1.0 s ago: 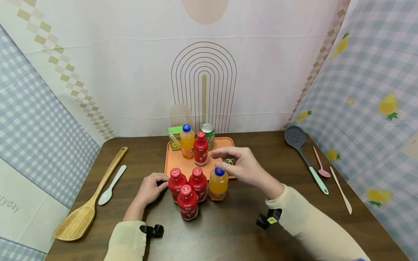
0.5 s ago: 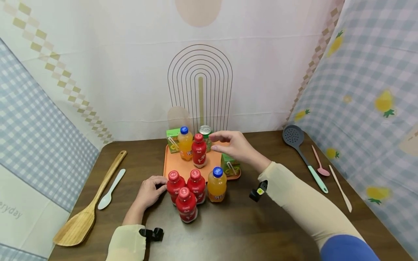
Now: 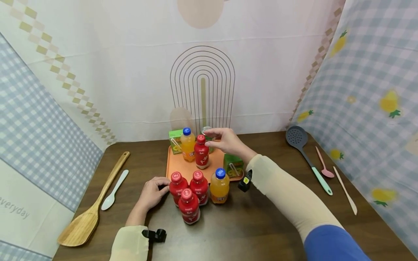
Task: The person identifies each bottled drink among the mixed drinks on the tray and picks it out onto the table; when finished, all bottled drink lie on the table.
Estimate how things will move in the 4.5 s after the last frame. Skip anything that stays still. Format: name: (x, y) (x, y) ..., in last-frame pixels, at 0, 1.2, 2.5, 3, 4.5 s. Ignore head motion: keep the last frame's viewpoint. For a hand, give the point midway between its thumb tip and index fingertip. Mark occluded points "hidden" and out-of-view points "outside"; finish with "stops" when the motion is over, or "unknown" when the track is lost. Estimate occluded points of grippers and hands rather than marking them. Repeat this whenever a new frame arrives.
red drink bottle: (202, 152) (202, 152) (235, 138) (256, 145) (233, 204)
right hand: (206, 138) (202, 139) (238, 126) (261, 132) (237, 191)

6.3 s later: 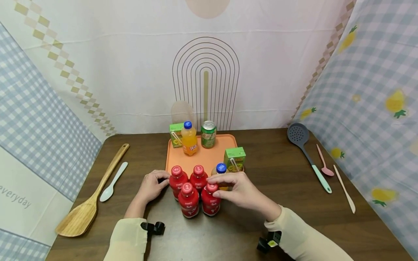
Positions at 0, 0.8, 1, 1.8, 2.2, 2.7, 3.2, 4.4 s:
right hand: (213, 188) (212, 189) (212, 189) (212, 189) (212, 189) (216, 183) (221, 164) (197, 126)

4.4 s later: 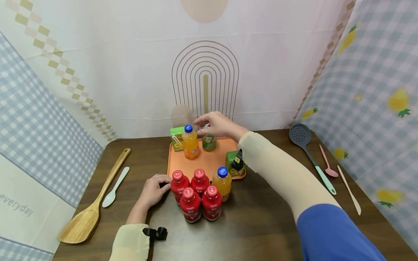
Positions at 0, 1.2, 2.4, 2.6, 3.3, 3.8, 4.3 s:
orange soda bottle with blue cap: (190, 143) (191, 143) (200, 146) (203, 146) (217, 149) (228, 147) (231, 144)
right hand: (197, 129) (188, 130) (197, 134) (200, 134) (216, 135) (227, 134) (234, 130)

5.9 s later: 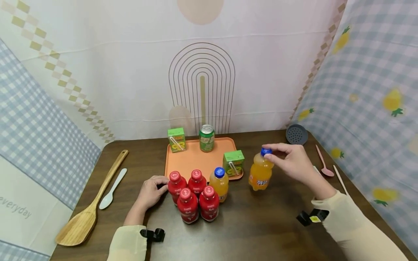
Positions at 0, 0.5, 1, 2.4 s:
orange soda bottle with blue cap: (261, 171) (245, 196) (234, 204) (230, 204)
right hand: (266, 152) (248, 179) (236, 190) (231, 192)

